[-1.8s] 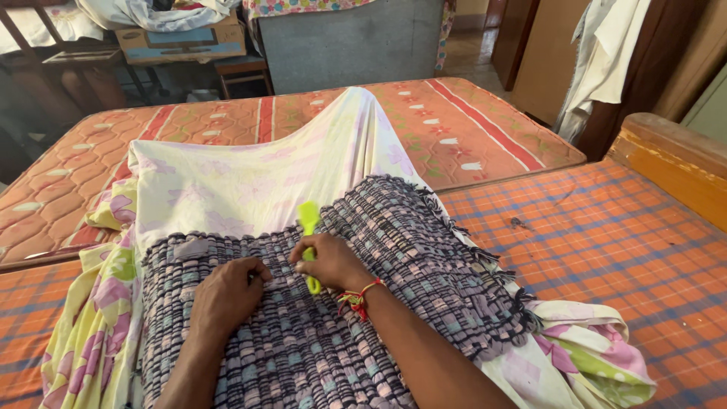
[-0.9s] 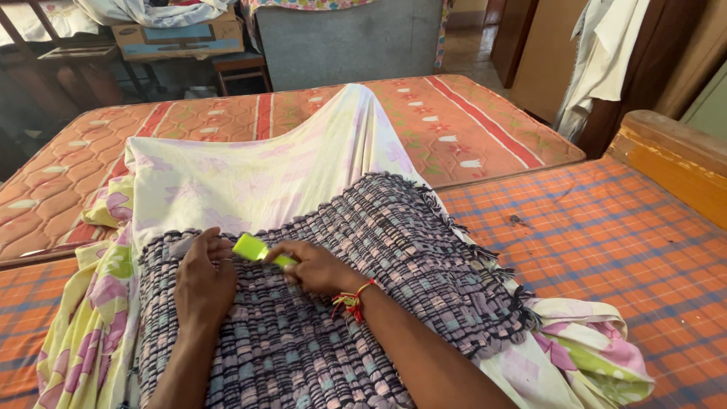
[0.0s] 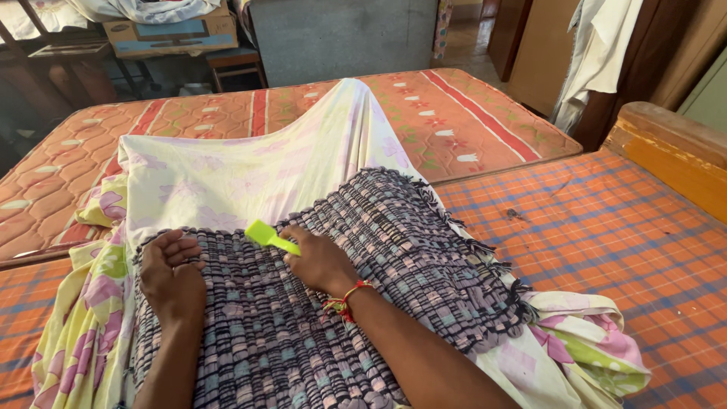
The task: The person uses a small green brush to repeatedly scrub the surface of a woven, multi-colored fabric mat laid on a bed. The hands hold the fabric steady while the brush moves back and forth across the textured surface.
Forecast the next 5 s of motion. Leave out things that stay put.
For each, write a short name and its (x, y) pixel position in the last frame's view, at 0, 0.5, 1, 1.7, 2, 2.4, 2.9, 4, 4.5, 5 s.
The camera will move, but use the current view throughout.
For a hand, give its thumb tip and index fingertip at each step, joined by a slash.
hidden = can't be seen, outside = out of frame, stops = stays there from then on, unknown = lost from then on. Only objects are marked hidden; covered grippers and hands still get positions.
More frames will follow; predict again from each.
small lime green brush: (277, 241) (270, 239) (251, 251) (257, 253) (257, 256) (253, 256) (255, 262) (260, 263) (260, 263) (271, 255)
left hand: (182, 263)/(180, 236) (191, 264)/(191, 237) (211, 254)/(212, 232) (215, 251)/(217, 236) (213, 246)/(216, 237) (215, 243)/(215, 239) (220, 242)/(220, 243) (226, 252)/(228, 244) (227, 251)/(227, 245) (213, 247)/(223, 250)
right hand: (286, 260)/(284, 239) (280, 258)/(277, 239) (269, 270)/(263, 252) (271, 271)/(282, 270) (272, 273)/(284, 274) (262, 261)/(270, 276) (274, 265)/(271, 276) (278, 266)/(278, 271) (277, 268)/(283, 274) (285, 260)/(290, 262)

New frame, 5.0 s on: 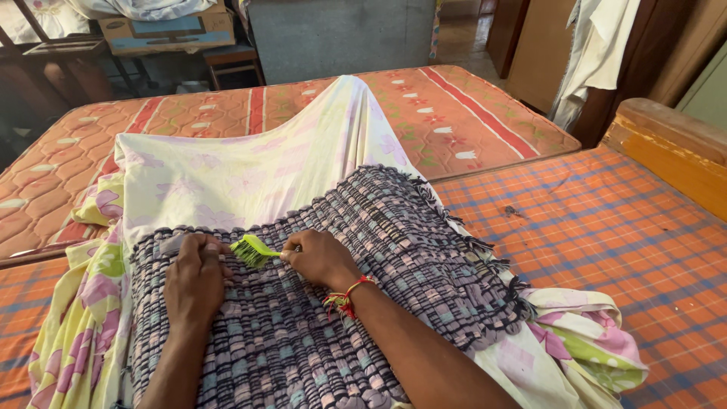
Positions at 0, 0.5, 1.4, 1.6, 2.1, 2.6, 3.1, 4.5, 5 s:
small lime green brush: (269, 252) (299, 232) (252, 266) (256, 254) (253, 258) (250, 259) (246, 248) (296, 210) (298, 226)
left hand: (211, 244)/(221, 247) (211, 242)/(225, 255) (215, 255)/(227, 249) (218, 261)/(230, 253) (221, 265)/(238, 260) (202, 258)/(219, 248) (190, 259)/(211, 251) (218, 247)/(206, 224) (239, 272)/(236, 258)
right hand: (283, 257)/(288, 259) (306, 247)/(303, 227) (271, 302)/(258, 289) (275, 269)/(264, 262) (267, 283)/(255, 274) (271, 281)/(259, 271) (277, 250)/(269, 243) (295, 237)/(290, 218) (293, 248)/(293, 230)

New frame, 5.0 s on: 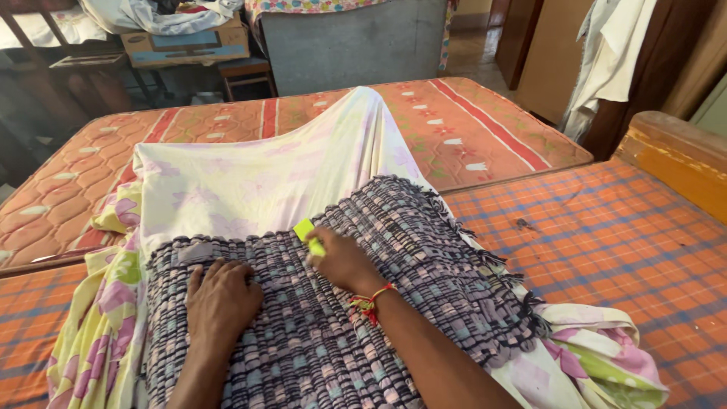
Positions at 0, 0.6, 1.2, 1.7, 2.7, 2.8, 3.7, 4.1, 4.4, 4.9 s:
small lime green brush: (311, 239) (312, 239) (298, 252) (269, 274) (284, 255) (269, 271) (309, 237) (272, 263) (312, 235) (305, 239)
right hand: (306, 261)/(306, 243) (301, 278)/(302, 270) (300, 282)/(297, 274) (282, 306)/(277, 297) (293, 279)/(288, 275) (287, 292)/(279, 287) (327, 253)/(312, 253) (302, 278)/(290, 284) (322, 257)/(315, 263) (319, 265)/(309, 270)

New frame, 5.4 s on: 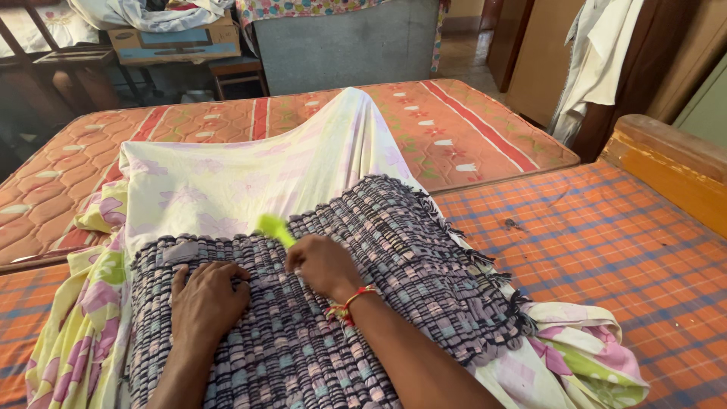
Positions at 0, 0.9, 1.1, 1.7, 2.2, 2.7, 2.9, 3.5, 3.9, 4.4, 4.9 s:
small lime green brush: (285, 237) (311, 225) (280, 249) (266, 259) (276, 252) (298, 239) (297, 237) (268, 259) (275, 251) (270, 254) (280, 255)
left hand: (243, 287)/(243, 276) (242, 286)/(243, 276) (242, 288)/(244, 276) (242, 287)/(243, 277) (244, 286)/(245, 276) (242, 286)/(246, 276) (243, 285)/(245, 275) (244, 287)/(246, 276) (242, 285)/(246, 276) (242, 283)/(246, 275) (252, 243)/(259, 238)
right hand: (302, 262)/(290, 270) (312, 247)/(301, 250) (281, 270)/(275, 274) (289, 281)/(271, 284) (296, 279)/(277, 281) (306, 267)/(291, 269) (301, 265)/(288, 267) (291, 277)/(271, 282) (293, 273)/(277, 279) (291, 275)/(276, 280) (296, 277)/(287, 284)

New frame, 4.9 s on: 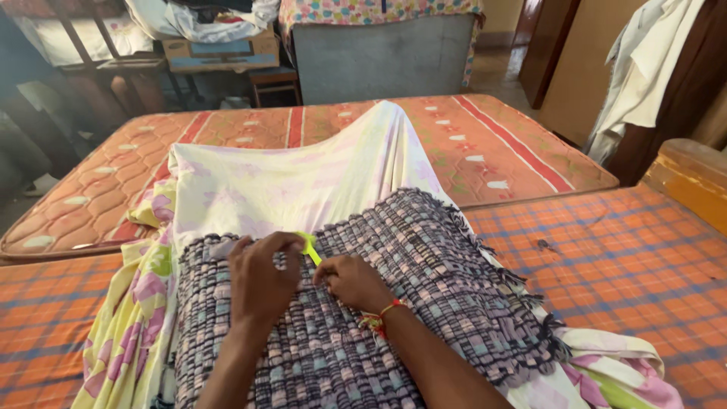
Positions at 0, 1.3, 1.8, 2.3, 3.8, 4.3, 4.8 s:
small lime green brush: (315, 256) (322, 245) (324, 234) (320, 260) (322, 245) (325, 246) (329, 242)
right hand: (329, 278)/(320, 284) (331, 267)/(324, 272) (339, 264)/(329, 265) (334, 288)/(321, 288) (334, 267)/(323, 269) (335, 265)/(324, 267) (339, 264)/(329, 268)

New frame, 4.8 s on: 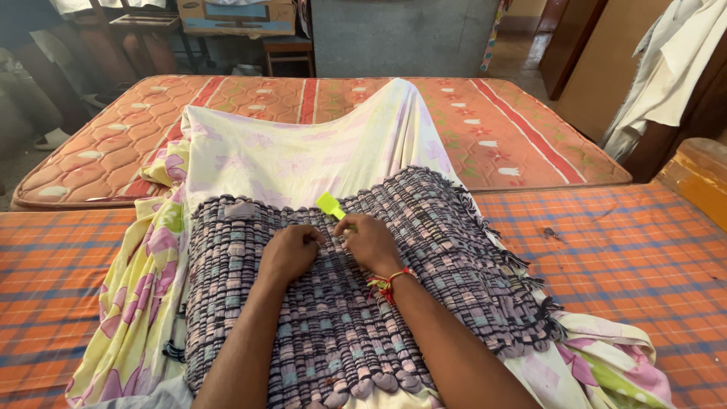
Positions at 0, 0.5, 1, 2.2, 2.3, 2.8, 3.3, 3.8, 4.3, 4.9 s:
small lime green brush: (338, 214) (329, 217) (320, 222) (336, 212) (317, 225) (320, 227) (319, 224) (332, 218) (344, 210) (327, 215)
right hand: (347, 236)/(336, 238) (342, 239)/(331, 240) (334, 241)/(323, 241) (345, 237)/(334, 239) (335, 241)/(322, 242) (334, 244)/(321, 244) (337, 243)/(323, 243) (349, 242)/(334, 241) (356, 236)/(343, 238) (343, 239)/(329, 238)

